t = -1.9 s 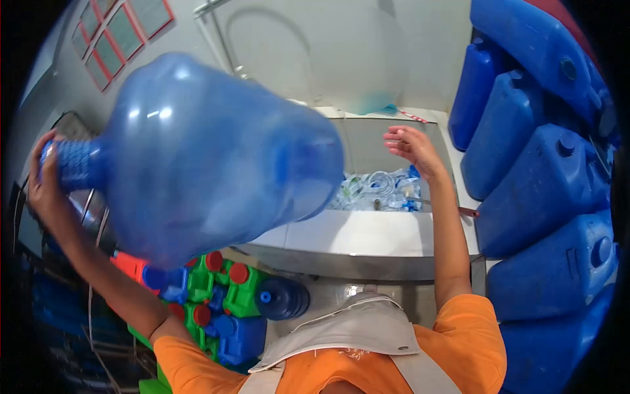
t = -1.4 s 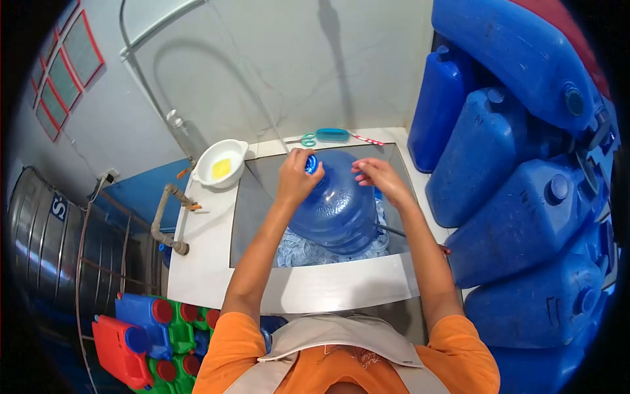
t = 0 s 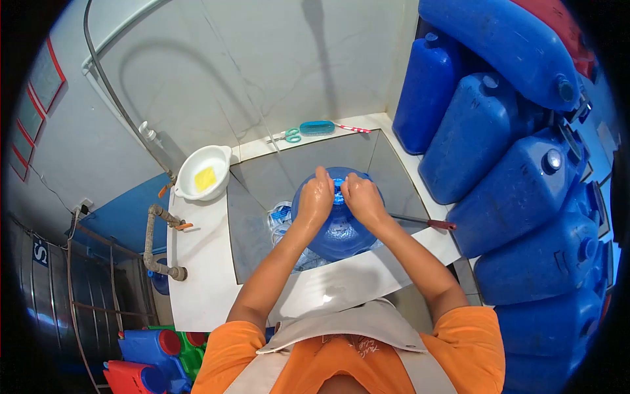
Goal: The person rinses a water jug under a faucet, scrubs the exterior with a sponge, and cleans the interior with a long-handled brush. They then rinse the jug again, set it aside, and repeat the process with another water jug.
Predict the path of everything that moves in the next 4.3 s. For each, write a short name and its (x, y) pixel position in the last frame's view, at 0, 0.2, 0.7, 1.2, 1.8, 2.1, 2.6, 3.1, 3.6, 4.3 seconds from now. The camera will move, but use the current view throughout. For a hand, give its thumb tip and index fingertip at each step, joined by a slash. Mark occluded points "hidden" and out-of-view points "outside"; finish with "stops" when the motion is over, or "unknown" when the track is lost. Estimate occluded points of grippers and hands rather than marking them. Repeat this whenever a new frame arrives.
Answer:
round blue jug cap: (338, 187) (340, 190) (336, 199) (335, 196) (353, 193) (344, 197) (340, 199) (343, 195) (355, 193) (324, 194)
blue printed plastic seal: (338, 194) (340, 195) (335, 203) (326, 198) (311, 181) hidden hidden hidden hidden hidden
left hand: (332, 173)/(325, 175) (336, 179)/(332, 176) (328, 195)/(323, 193) (320, 189)/(324, 191) (306, 174)/(301, 170) (315, 179)/(306, 173) (338, 176)/(340, 185) (338, 183)/(331, 188) (333, 193)/(329, 188) (316, 175)/(317, 176)
right hand: (345, 180)/(352, 184) (349, 191)/(354, 194) (333, 215)/(334, 215) (332, 220)/(329, 211) (353, 183)/(355, 181) (349, 183)/(352, 180) (338, 180)/(343, 186) (340, 173)/(337, 179) (355, 187)/(346, 183) (336, 176)/(333, 183)

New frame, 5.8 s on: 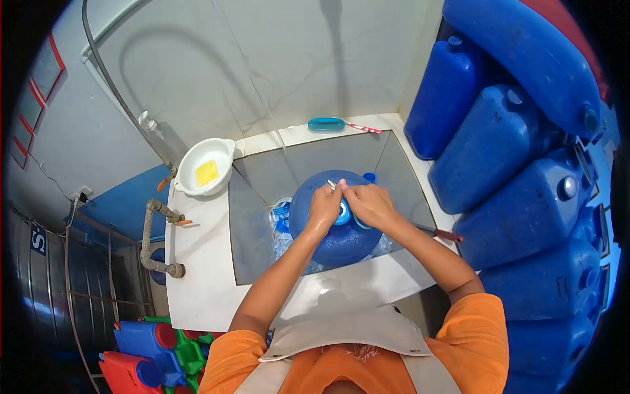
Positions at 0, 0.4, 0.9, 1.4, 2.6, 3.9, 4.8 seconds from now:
large translucent blue water jug: (336, 222) (336, 226) (333, 227) (334, 229) (294, 219) (285, 211) (308, 212)
round blue jug cap: (341, 212) (341, 212) (344, 211) (342, 211) (202, 242) stops
teal-handled scissors: (345, 195) (345, 195) (358, 224) (363, 221) (312, 201) (285, 137) (285, 137)
yellow and green sponge: (207, 172) (207, 172) (207, 172) (207, 172) (207, 172) (265, 191) (287, 232)
left hand: (342, 178)/(342, 196) (341, 178)/(344, 194) (341, 181)/(342, 195) (340, 177)/(341, 194) (270, 206)/(263, 204) (251, 191)/(247, 191) (265, 195)/(258, 197)
right hand: (345, 186)/(350, 201) (342, 190)/(356, 201) (343, 186)/(358, 206) (341, 178)/(358, 199) (295, 175)/(299, 176) (267, 199)/(264, 187) (290, 223)/(286, 215)

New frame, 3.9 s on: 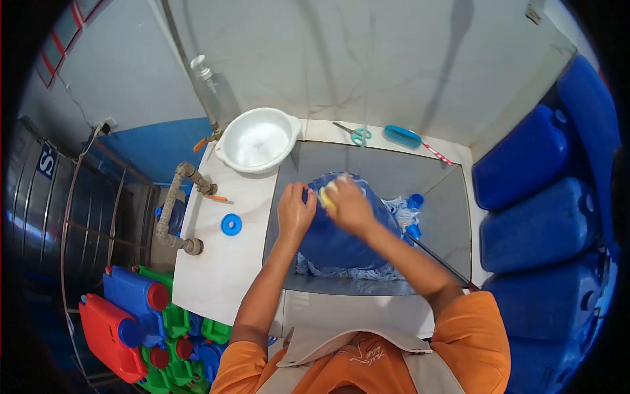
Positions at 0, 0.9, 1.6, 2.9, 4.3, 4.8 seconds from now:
large translucent blue water jug: (345, 227) (368, 233) (369, 239) (373, 236) (365, 232) (365, 235)
yellow and green sponge: (328, 195) (345, 252) (387, 208) (397, 217) (397, 242) (385, 257)
left hand: (313, 191)/(308, 189) (329, 202)/(320, 201) (317, 215)/(318, 215) (322, 221)/(328, 213) (312, 212)/(314, 206) (309, 208)/(309, 208)
right hand: (328, 205)/(329, 190) (348, 242)/(346, 233) (384, 209)/(383, 207) (391, 220)/(390, 217) (390, 228)/(390, 232) (391, 237)/(386, 244)

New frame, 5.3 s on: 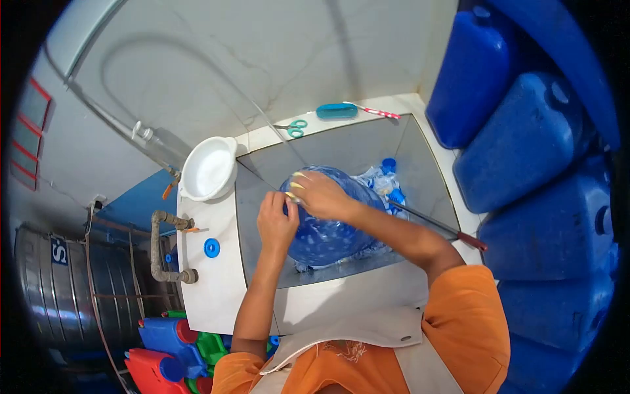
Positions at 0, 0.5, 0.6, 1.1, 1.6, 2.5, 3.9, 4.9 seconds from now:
large translucent blue water jug: (332, 219) (297, 232) (291, 235) (295, 209) (318, 199) (312, 200) (319, 195) (325, 194)
yellow and green sponge: (295, 187) (212, 183) (209, 175) (227, 158) (284, 138) (235, 141) (207, 169) (207, 169)
left hand: (289, 197)/(285, 198) (257, 217)/(255, 213) (250, 217)/(250, 212) (247, 179)/(251, 176) (276, 138)/(282, 134) (270, 134)/(282, 133) (283, 137)/(286, 132) (296, 137)/(277, 142)
right hand: (303, 198)/(296, 189) (209, 185)/(201, 181) (203, 180)/(195, 175) (210, 161)/(204, 161) (263, 144)/(262, 147) (222, 155)/(223, 147) (272, 131)/(270, 136) (277, 133)/(274, 138)

